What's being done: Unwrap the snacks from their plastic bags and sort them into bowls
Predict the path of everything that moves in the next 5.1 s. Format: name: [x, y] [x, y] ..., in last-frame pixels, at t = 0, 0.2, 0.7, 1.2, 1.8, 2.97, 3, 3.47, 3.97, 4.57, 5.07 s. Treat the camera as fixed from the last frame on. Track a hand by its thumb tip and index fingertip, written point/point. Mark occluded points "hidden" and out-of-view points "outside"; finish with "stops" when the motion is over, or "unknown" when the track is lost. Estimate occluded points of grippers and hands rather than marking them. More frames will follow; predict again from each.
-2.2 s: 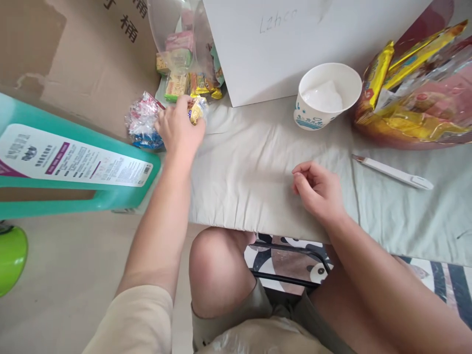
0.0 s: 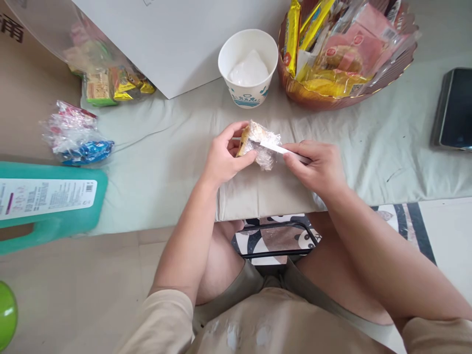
yellow snack packet with black stripe: [254, 143] [251, 140] [243, 137] [250, 142] [260, 158] [252, 160] [252, 158] [253, 156] [253, 171] stops
clear plastic wrap: [260, 145] [256, 143] [242, 138] [245, 142] [240, 151] [254, 157] [254, 156] [255, 156] [247, 170] [245, 173] [235, 174]
white utility knife: [284, 151] [283, 150] [318, 139] [309, 140] [317, 142] stops
left hand: [260, 154]/[252, 128] [254, 148]/[243, 128] [237, 140]/[227, 129] [250, 152]/[239, 143] [220, 133]/[209, 133] [214, 139]/[206, 143] [213, 139]/[206, 142] [231, 161]/[225, 156] [227, 193]/[231, 195] [213, 206]/[215, 210] [191, 164]/[176, 147]
right hand: [283, 155]/[274, 157] [285, 155]/[277, 159] [314, 146]/[312, 147] [299, 148]/[296, 141] [269, 173]/[261, 158] [308, 132]/[309, 142] [310, 130]/[312, 140] [284, 164]/[287, 155] [290, 190]/[283, 191] [286, 173]/[277, 154] [290, 182]/[277, 174]

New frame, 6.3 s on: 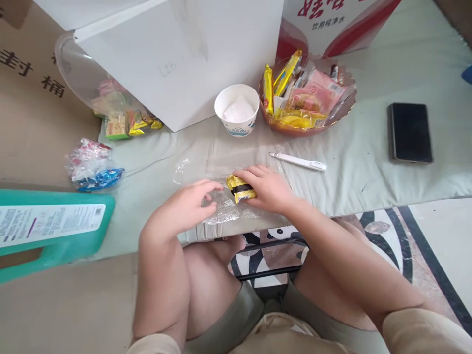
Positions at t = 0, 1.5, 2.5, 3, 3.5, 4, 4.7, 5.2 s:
yellow snack packet with black stripe: [241, 188] [320, 49] [324, 65] stops
clear plastic wrap: [225, 192] [240, 188] [233, 181] [240, 183] [239, 172] [239, 178] [249, 176] [253, 179]
left hand: [212, 202]/[224, 192] [265, 170]/[267, 155] [238, 164]/[241, 144] [200, 167]/[191, 157] [194, 157]/[178, 152] [193, 151]/[189, 152] [201, 153]/[201, 162] [213, 167]/[211, 169]
right hand: [246, 196]/[232, 176] [316, 58]/[321, 43] [265, 182]/[257, 176] [275, 175]/[273, 169] [275, 174]/[285, 153] [272, 170]/[278, 160] unknown

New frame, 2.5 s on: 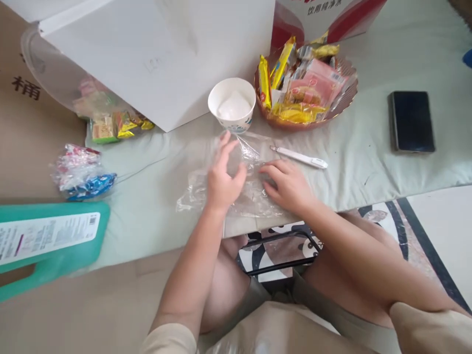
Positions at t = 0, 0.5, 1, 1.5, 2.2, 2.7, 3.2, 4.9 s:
clear plastic wrap: [232, 182] [239, 182] [238, 172] [238, 179] [248, 175] [253, 178] [251, 179] [236, 185]
left hand: [236, 164]/[239, 143] [196, 169]/[187, 159] [189, 159]/[171, 155] [188, 153]/[184, 154] [197, 155]/[197, 164] [211, 169]/[208, 171] [205, 166]/[200, 175] [192, 167]/[184, 165]
right hand: [265, 181]/[256, 176] [275, 173]/[273, 168] [275, 172]/[285, 150] [272, 168]/[278, 157] unknown

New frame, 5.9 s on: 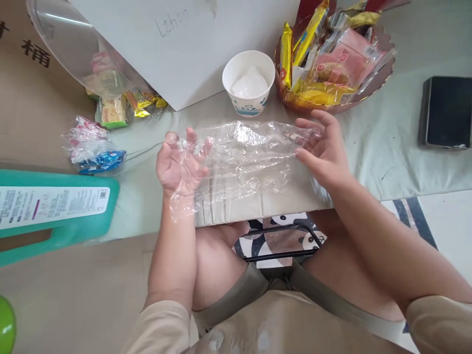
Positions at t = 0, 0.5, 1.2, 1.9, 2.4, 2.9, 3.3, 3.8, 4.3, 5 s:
clear plastic wrap: [240, 162] [230, 160] [254, 151] [244, 151] [255, 147] [256, 149] [262, 160] [257, 166] [259, 169] [254, 162]
left hand: [164, 138]/[178, 141] [181, 135]/[192, 134] [202, 148]/[197, 147] [193, 148]/[194, 155] [218, 171]/[207, 150] [189, 142]/[195, 146] [215, 160]/[208, 144] [209, 149]/[207, 152] [209, 151]/[200, 140] [232, 156]/[228, 136]
right hand: [292, 153]/[307, 116] [285, 156]/[282, 141] [307, 147]/[300, 145] [284, 195]/[275, 179] [302, 173]/[306, 176] [324, 144]/[321, 139] [311, 147]/[321, 138] [311, 167]/[309, 149] [311, 173]/[310, 146] [283, 190]/[275, 176]

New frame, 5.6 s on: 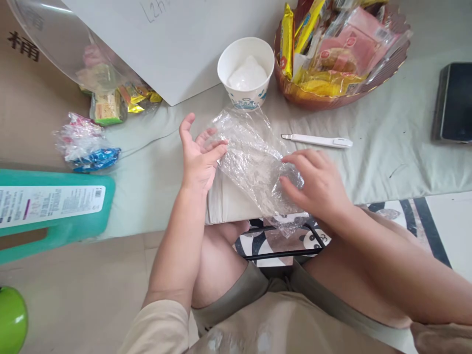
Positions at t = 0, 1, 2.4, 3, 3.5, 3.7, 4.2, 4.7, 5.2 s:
clear plastic wrap: [254, 165] [255, 146] [250, 163] [260, 148] [255, 158] [253, 158] [257, 167] [264, 159] [265, 163]
left hand: [227, 143]/[195, 113] [240, 149]/[239, 142] [222, 159]/[219, 125] [242, 153]/[241, 155] [237, 158]/[231, 149] [233, 161]/[231, 144] [213, 142]/[211, 136] [259, 165]/[262, 147] [266, 157]/[260, 152]
right hand: [285, 175]/[280, 163] [275, 147]/[278, 150] [261, 156]/[267, 150] [270, 156]/[264, 144] [274, 158]/[270, 158] [285, 156]/[283, 132] [268, 181]/[271, 185] [267, 168]/[261, 169] [276, 153]/[274, 146]

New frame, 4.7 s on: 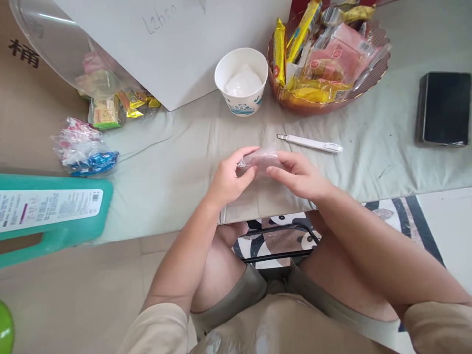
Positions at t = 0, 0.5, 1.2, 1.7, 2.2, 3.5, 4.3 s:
clear plastic wrap: [260, 161] [261, 165] [265, 167] [260, 168] [255, 150] hidden [232, 86]
left hand: [255, 167]/[258, 150] [261, 159]/[256, 155] [264, 163]/[255, 162] [251, 147]/[248, 162] [257, 159]/[247, 159] unknown
right hand: [263, 170]/[258, 171] [271, 156]/[269, 149] [274, 155]/[276, 165] [263, 159]/[269, 161] [258, 161]/[264, 159] [286, 124]/[286, 133] [227, 163]/[230, 168]

